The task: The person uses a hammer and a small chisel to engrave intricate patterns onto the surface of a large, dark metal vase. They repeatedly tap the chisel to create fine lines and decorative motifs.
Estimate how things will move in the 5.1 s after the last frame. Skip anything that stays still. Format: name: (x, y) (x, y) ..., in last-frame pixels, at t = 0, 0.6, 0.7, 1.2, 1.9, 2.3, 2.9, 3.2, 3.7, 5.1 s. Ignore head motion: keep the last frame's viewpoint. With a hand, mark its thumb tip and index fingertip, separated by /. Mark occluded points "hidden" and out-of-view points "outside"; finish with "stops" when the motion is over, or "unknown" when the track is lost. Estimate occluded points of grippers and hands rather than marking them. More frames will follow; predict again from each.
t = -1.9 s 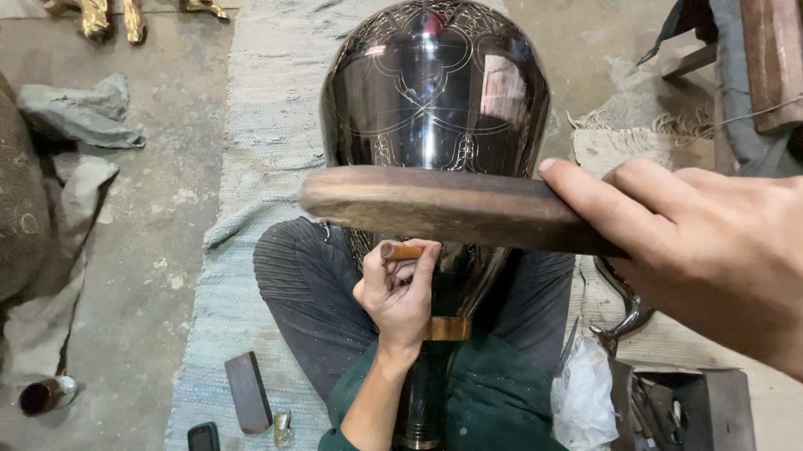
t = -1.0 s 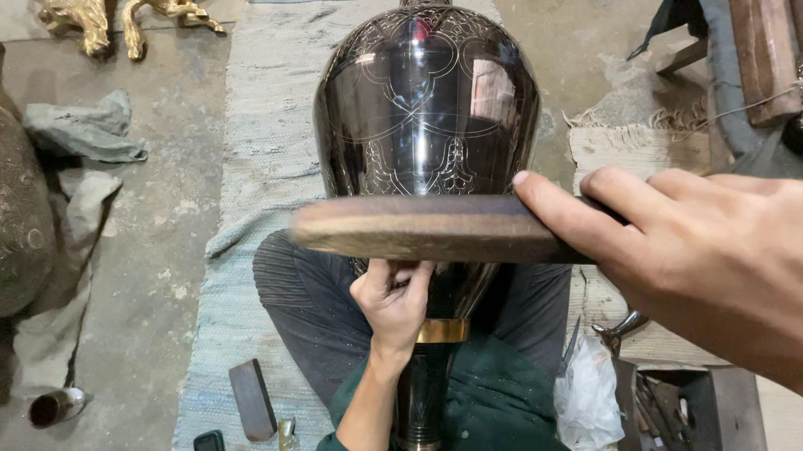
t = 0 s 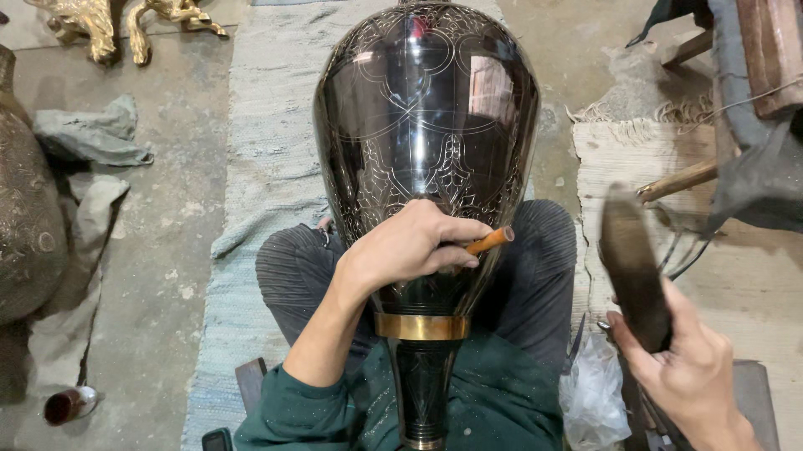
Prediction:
flat wooden mallet stick: (641, 294) (597, 294) (593, 290) (606, 297) (612, 245) (530, 250) (567, 252) (589, 221) (567, 219) (621, 326)
small orange-handled chisel: (487, 242) (454, 239) (456, 239) (478, 254) (439, 244) (430, 245) (417, 248) (411, 249) (417, 251) (484, 265)
left hand: (476, 260)/(497, 235) (455, 261)/(467, 216) (456, 262)/(471, 218) (468, 270)/(496, 239) (443, 263)/(441, 237) (412, 267)/(394, 253) (418, 264)/(405, 258) (429, 254)/(412, 232) (434, 257)/(424, 243) (475, 283)/(499, 253)
right hand: (620, 324)/(638, 269) (608, 334)/(607, 270) (607, 325)/(607, 265) (613, 319)/(634, 269) (630, 294)/(609, 214) (600, 248)/(519, 201) (630, 259)/(550, 209) (656, 252)/(591, 189) (639, 247)/(575, 186) (601, 336)/(633, 300)

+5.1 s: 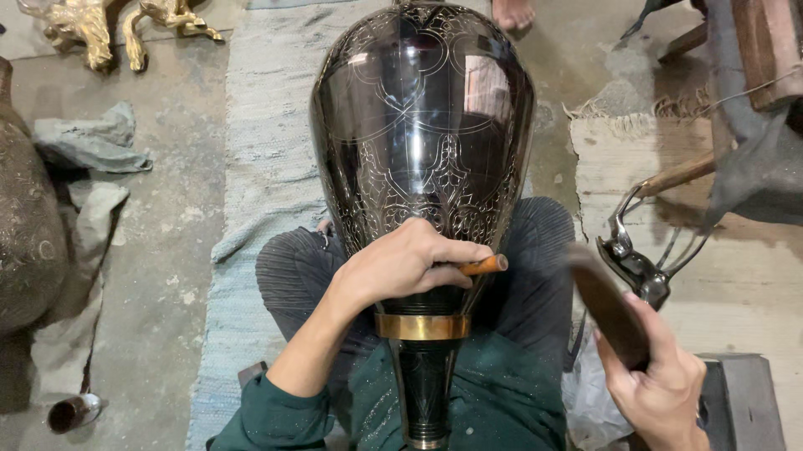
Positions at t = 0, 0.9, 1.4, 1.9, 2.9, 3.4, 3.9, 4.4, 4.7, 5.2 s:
flat wooden mallet stick: (619, 323) (614, 313) (586, 276) (621, 302) (547, 208) (596, 197) (515, 226) (551, 236) (586, 251) (570, 287)
small orange-handled chisel: (479, 266) (477, 255) (454, 243) (476, 259) (396, 240) (429, 229) (385, 244) (344, 259) (435, 242) (495, 241)
left hand: (471, 283)/(494, 252) (464, 273)/(494, 246) (453, 265)/(471, 232) (461, 276)/(486, 251) (417, 247)/(403, 230) (433, 252)/(428, 224) (410, 257)/(396, 249) (377, 253)/(361, 248) (446, 259)/(442, 227) (491, 263)/(512, 227)
right hand: (599, 334)/(630, 296) (577, 336)/(599, 286) (608, 303)/(615, 249) (601, 312)/(610, 268) (603, 238)/(539, 167) (637, 240)/(584, 167) (565, 222)/(485, 181) (618, 255)/(550, 189) (601, 284)/(597, 222) (576, 319)/(584, 266)

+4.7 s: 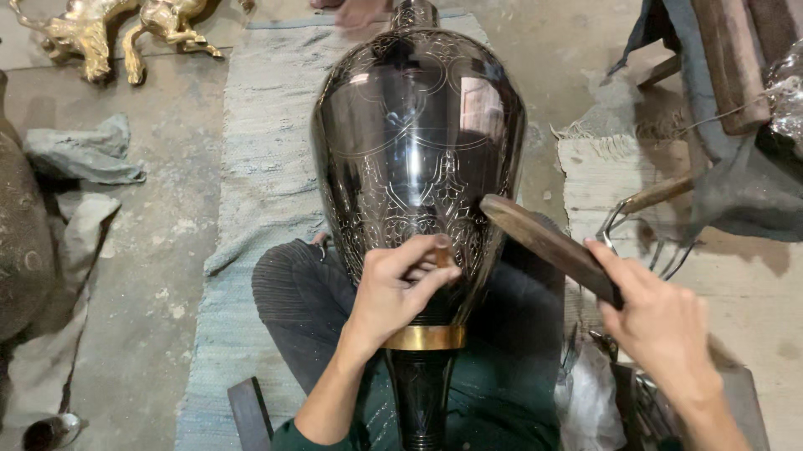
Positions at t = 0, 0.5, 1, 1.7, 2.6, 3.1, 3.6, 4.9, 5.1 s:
flat wooden mallet stick: (581, 266) (565, 301) (594, 292) (609, 265) (591, 329) (550, 329) (602, 314) (625, 276) (617, 263)
small orange-handled chisel: (442, 253) (498, 254) (500, 261) (446, 265) (507, 276) (509, 254) (513, 255) (485, 242) (464, 249)
left hand: (452, 270)/(448, 239) (494, 275)/(514, 240) (493, 276)/(514, 247) (459, 268)/(446, 257) (494, 289)/(522, 271) (498, 273)/(531, 238) (500, 270)/(529, 239) (484, 258)/(490, 226) (473, 257)/(465, 236)
right hand: (595, 297)/(591, 238) (570, 332)/(579, 280) (604, 316)/(615, 264) (622, 276)/(573, 231) (587, 344)/(618, 306) (549, 369)/(561, 313) (596, 334)/(618, 291) (630, 299)/(619, 240) (640, 272)/(607, 222)

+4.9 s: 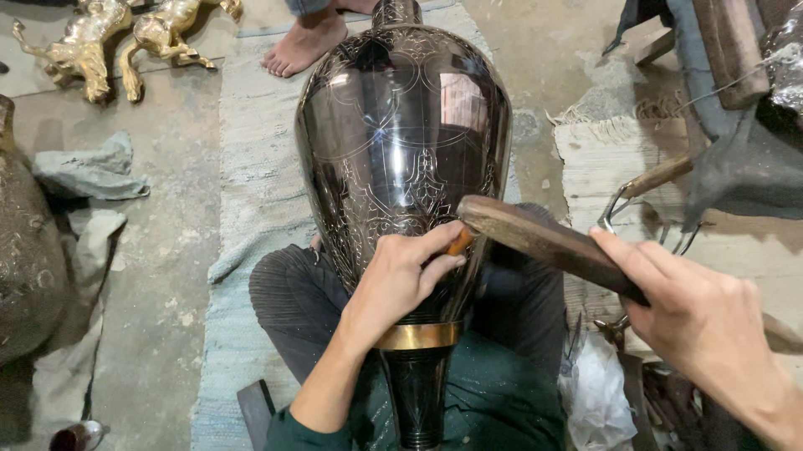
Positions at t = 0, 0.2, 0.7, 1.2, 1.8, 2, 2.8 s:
flat wooden mallet stick: (615, 267) (601, 254) (592, 255) (622, 246) (594, 242) (583, 245) (636, 293)
small orange-handled chisel: (459, 242) (439, 251) (434, 263) (423, 264) (440, 249) (432, 260) (492, 246)
left hand: (459, 259)/(462, 225) (450, 258)/(439, 238) (443, 266)/(435, 256) (439, 262)/(419, 250) (452, 258)/(443, 250) (449, 262)/(437, 256) (485, 267)/(496, 240)
right hand: (622, 291)/(604, 229) (628, 263)/(587, 211) (624, 271)/(583, 204) (628, 251)/(572, 202) (623, 258)/(581, 207) (628, 254)/(573, 213) (618, 319)/(639, 261)

